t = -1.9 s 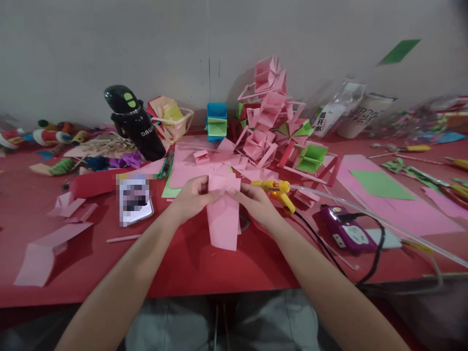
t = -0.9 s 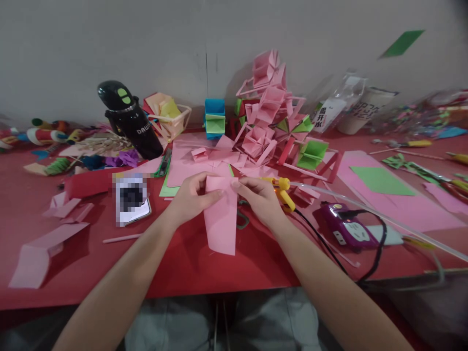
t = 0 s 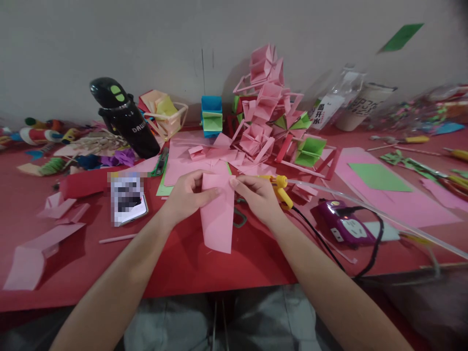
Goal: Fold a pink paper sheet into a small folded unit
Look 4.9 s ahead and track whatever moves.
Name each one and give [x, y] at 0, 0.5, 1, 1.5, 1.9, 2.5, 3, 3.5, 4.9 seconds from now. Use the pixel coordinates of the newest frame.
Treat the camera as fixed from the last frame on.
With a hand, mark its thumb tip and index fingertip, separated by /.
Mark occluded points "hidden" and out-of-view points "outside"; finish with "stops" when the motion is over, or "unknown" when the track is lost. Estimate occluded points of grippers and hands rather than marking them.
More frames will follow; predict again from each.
pink paper sheet: [218, 213] [222, 202] [215, 201] [214, 204] [215, 200] [218, 191] [222, 187] [219, 184] [222, 183]
left hand: [224, 191]/[221, 179] [210, 172]/[196, 191] [207, 174]/[203, 183] [204, 173]/[201, 180] [211, 177]/[204, 184] [212, 177]/[208, 187] [217, 182]/[213, 183] [213, 180]/[208, 188] [216, 197]/[206, 196]
right hand: [231, 181]/[231, 193] [224, 170]/[233, 184] [227, 175]/[230, 185] [224, 177]/[228, 188] [228, 174]/[231, 185] [237, 168]/[237, 178] [240, 165]/[240, 175] [241, 164]/[239, 174] [243, 161]/[241, 170]

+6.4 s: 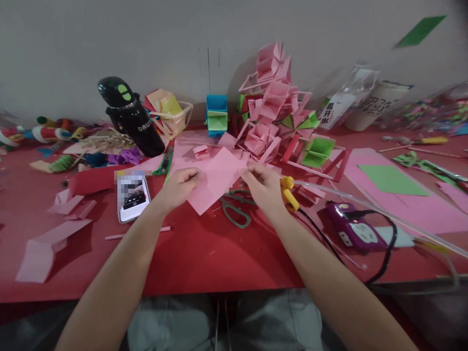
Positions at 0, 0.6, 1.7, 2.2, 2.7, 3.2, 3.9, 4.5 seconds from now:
pink paper sheet: [215, 180] [216, 221] [191, 209] [208, 206] [206, 209] [208, 205] [211, 201] [213, 198]
left hand: [206, 176]/[198, 186] [215, 208]/[206, 216] [196, 195]/[192, 200] [214, 193]/[217, 193] [214, 193]/[213, 195] [205, 193]/[202, 194] [198, 194]/[196, 195] [192, 193]/[186, 196]
right hand: [240, 171]/[242, 181] [222, 206]/[220, 209] [231, 198]/[231, 201] [225, 195]/[235, 202] [224, 199]/[233, 204] [227, 191]/[239, 199] [230, 187]/[243, 196] [234, 184]/[247, 195]

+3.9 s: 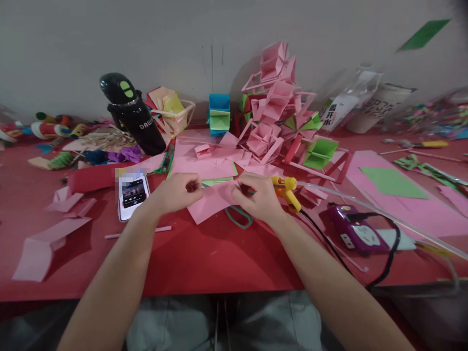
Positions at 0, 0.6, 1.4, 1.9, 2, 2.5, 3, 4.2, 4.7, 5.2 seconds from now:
pink paper sheet: [213, 201] [215, 198] [222, 186] [217, 198] [214, 201] [222, 196] [219, 192] [223, 193] [225, 198] [227, 203]
left hand: [200, 193]/[197, 195] [194, 192]/[188, 195] [206, 176]/[208, 172] [219, 190]/[209, 196] [220, 186]/[210, 192] [212, 180]/[220, 176] [218, 183]/[214, 171] [218, 180]/[214, 174] [223, 186]/[220, 179] [223, 183]/[220, 184]
right hand: [233, 187]/[246, 197] [236, 184]/[250, 195] [239, 180]/[246, 190] [231, 184]/[233, 186] [227, 188]/[228, 184] [234, 181]/[227, 176] [241, 183]/[224, 175] [228, 182]/[227, 176] [224, 183]/[226, 187] [225, 185]/[226, 187]

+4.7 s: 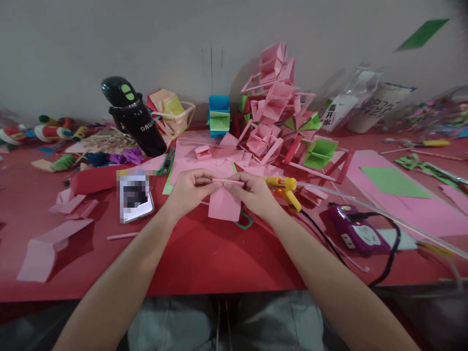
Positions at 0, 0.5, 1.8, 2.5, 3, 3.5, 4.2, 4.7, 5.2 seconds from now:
pink paper sheet: [225, 199] [227, 204] [228, 188] [227, 192] [223, 183] [222, 184] [225, 186] [226, 192] [220, 198]
left hand: [224, 187]/[220, 180] [223, 184]/[220, 184] [222, 190]/[218, 194] [219, 190]/[219, 194] [220, 183]/[219, 184] [221, 183]/[220, 185] [217, 174]/[215, 178] [214, 177]/[224, 177] [220, 185]/[223, 189]
right hand: [224, 184]/[226, 188] [225, 185]/[226, 188] [227, 187]/[226, 180] [229, 183]/[227, 181] [235, 180]/[233, 177] [233, 181]/[232, 180] [237, 175]/[231, 170] [232, 178]/[237, 183] [227, 185]/[233, 189]

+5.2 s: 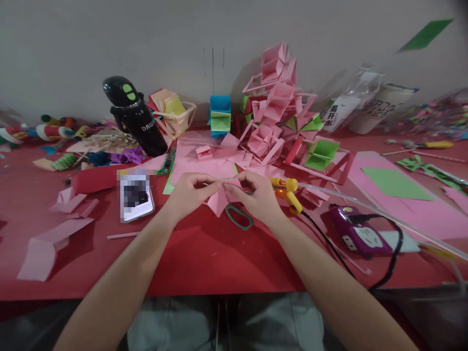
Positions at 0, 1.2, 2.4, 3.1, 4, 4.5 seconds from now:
pink paper sheet: [220, 199] [222, 215] [220, 211] [217, 209] [219, 197] [226, 186]
left hand: [221, 185]/[224, 189] [226, 198]/[224, 203] [219, 190]/[218, 198] [216, 184]/[215, 191] [210, 190]/[213, 186] [217, 186]/[219, 173]
right hand: [227, 185]/[234, 189] [226, 190]/[229, 197] [223, 193]/[230, 203] [224, 188]/[232, 198] [227, 189]/[225, 181] [229, 188]/[227, 185]

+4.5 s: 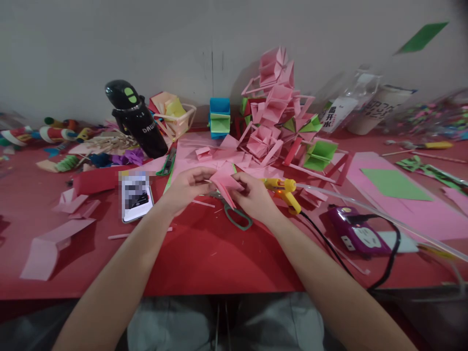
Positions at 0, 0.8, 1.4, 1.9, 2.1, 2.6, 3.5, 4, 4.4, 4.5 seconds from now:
pink paper sheet: [225, 187] [223, 192] [223, 194] [224, 198] [223, 198] [224, 198] [223, 191] [224, 185] stops
left hand: [216, 187]/[218, 174] [218, 181]/[220, 178] [218, 184]/[222, 182] [218, 187]/[223, 186] [218, 187]/[222, 186] [221, 185]/[221, 189] [226, 188]/[211, 200] [220, 187]/[222, 188] [217, 188]/[215, 194] [219, 187]/[215, 194]
right hand: [228, 189]/[226, 186] [224, 185]/[227, 188] [225, 185]/[226, 193] [225, 185]/[225, 194] [225, 185]/[224, 189] [229, 182]/[228, 190] [235, 177]/[234, 187] [238, 181]/[229, 183] [236, 181]/[229, 183] [238, 178]/[232, 181]

